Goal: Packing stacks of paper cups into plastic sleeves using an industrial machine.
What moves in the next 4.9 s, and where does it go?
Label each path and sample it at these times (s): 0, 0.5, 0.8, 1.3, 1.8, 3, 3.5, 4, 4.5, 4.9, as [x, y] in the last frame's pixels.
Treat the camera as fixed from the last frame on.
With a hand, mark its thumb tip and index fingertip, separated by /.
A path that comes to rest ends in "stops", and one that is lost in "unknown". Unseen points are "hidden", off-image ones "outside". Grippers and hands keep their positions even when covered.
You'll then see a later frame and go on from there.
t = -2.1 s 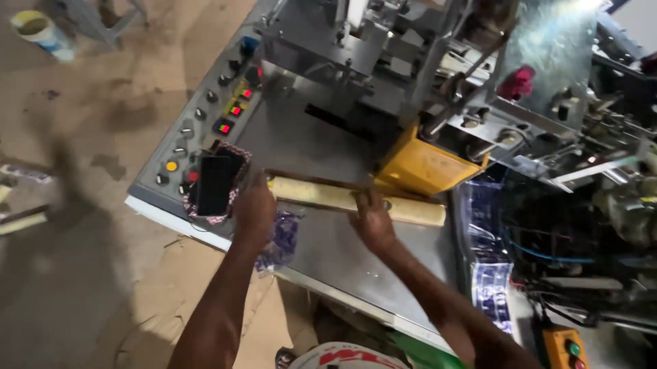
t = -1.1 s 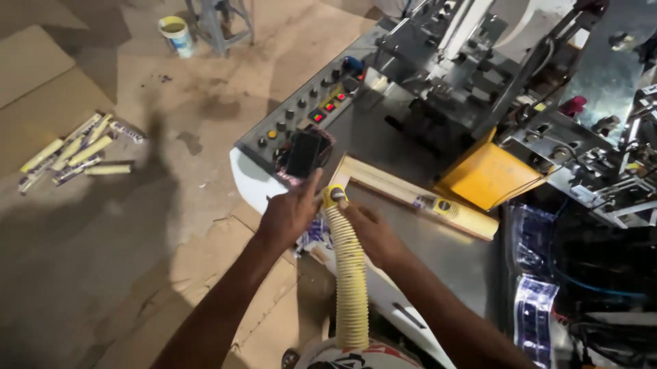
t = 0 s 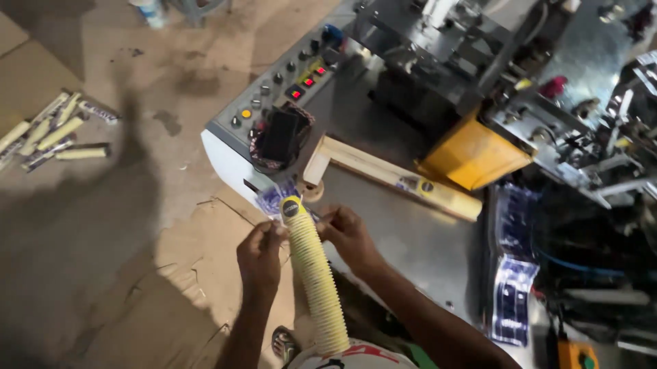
stack of yellow paper cups: [316, 277] [277, 272] [243, 303] [108, 286] outside outside outside outside outside outside
clear plastic sleeve with purple print: [279, 201] [269, 265] [243, 303] [100, 277] outside outside outside outside outside outside
left hand: [280, 230]/[282, 229] [284, 284]/[288, 288] [262, 292]/[259, 292] [73, 298]/[89, 292] outside outside outside outside outside outside
right hand: [323, 223]/[323, 220] [315, 294]/[301, 289] [292, 302]/[289, 298] [93, 251]/[105, 249] outside [171, 338]/[168, 344] [169, 363]/[153, 368] outside outside outside

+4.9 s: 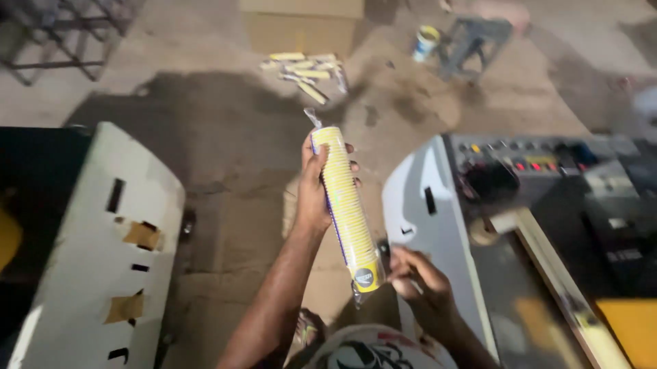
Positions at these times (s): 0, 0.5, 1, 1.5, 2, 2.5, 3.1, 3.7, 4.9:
stack of yellow paper cups: [346, 208] [440, 236] [458, 291] [469, 297] [474, 296] [468, 293] [464, 294] stops
clear plastic sleeve with purple print: [344, 205] [438, 233] [456, 288] [469, 295] [473, 294] [467, 291] [463, 292] stops
left hand: [320, 148]/[321, 128] [437, 168]/[440, 156] [456, 223]/[452, 210] [467, 230]/[464, 213] [473, 228]/[471, 212] [467, 226]/[464, 207] [461, 226]/[459, 207] stops
right hand: [395, 275]/[397, 246] [464, 329]/[459, 307] outside/[495, 363] outside/[504, 362] outside/[501, 354] [497, 359]/[488, 346] [496, 353]/[487, 340] [490, 341]/[485, 333] [493, 332]/[485, 324]

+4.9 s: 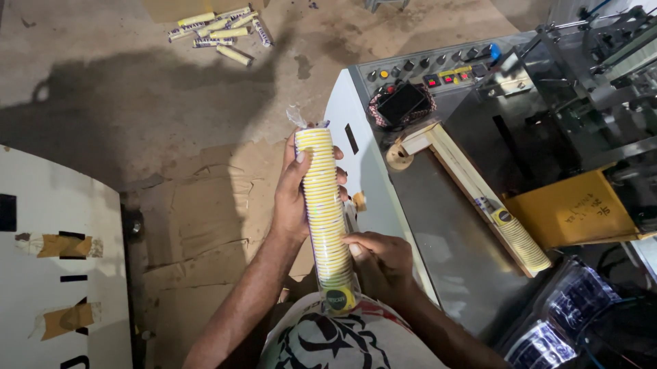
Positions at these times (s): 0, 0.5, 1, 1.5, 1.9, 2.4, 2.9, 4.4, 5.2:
right hand: [355, 244]/[347, 238] [354, 238]/[344, 232] [352, 234]/[342, 227] [354, 231]/[343, 223] [353, 226]/[344, 218] [352, 221]/[343, 213] [353, 216]/[342, 210] [351, 205]/[341, 198] [354, 198]/[342, 189]

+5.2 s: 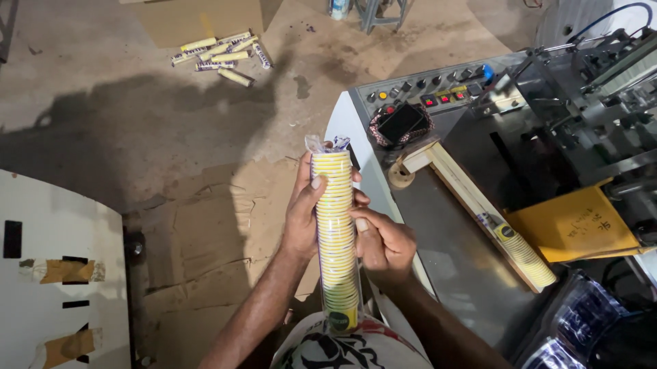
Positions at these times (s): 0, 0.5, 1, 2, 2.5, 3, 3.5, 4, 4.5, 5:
stack of yellow paper cups: [337, 239] [339, 236] [341, 235] [343, 236] [343, 240] [341, 242] [340, 240] [346, 241] [373, 245] [417, 235]
clear plastic sleeve with purple print: [336, 237] [338, 234] [340, 233] [342, 234] [342, 238] [340, 240] [339, 238] [345, 239] [372, 243] [417, 233]
left hand: [318, 178]/[330, 151] [321, 176]/[336, 152] [324, 175]/[340, 153] [323, 176]/[342, 148] [324, 180]/[343, 150] [322, 180]/[341, 150] [322, 180]/[341, 147] [331, 179]/[350, 149] [364, 181]/[376, 150] [422, 174]/[433, 152]
right hand: [362, 220]/[350, 212] [365, 216]/[354, 207] [365, 207]/[356, 196] [369, 200]/[358, 188] [371, 199]/[361, 184] [370, 196]/[361, 181] [369, 188]/[361, 174] [377, 184]/[369, 170] [413, 184]/[403, 171] [464, 182]/[452, 171]

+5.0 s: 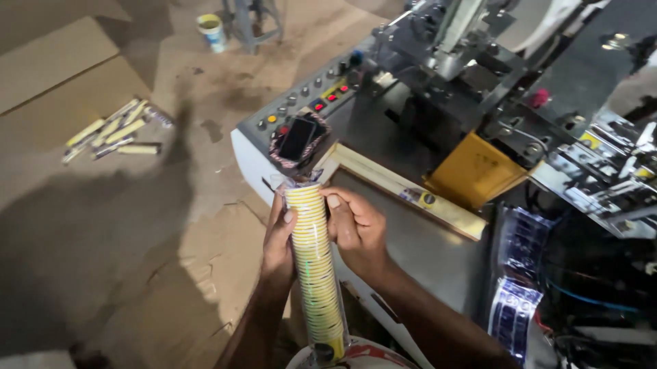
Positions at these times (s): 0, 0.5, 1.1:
stack of yellow paper cups: [315, 271] [301, 199] [262, 160]
clear plastic sleeve with purple print: [314, 269] [301, 196] [264, 158]
left hand: [290, 212]/[302, 179] [298, 149]/[312, 132] [278, 128]/[293, 117]
right hand: [335, 200]/[322, 193] [323, 134]/[326, 127] [323, 152]/[333, 145]

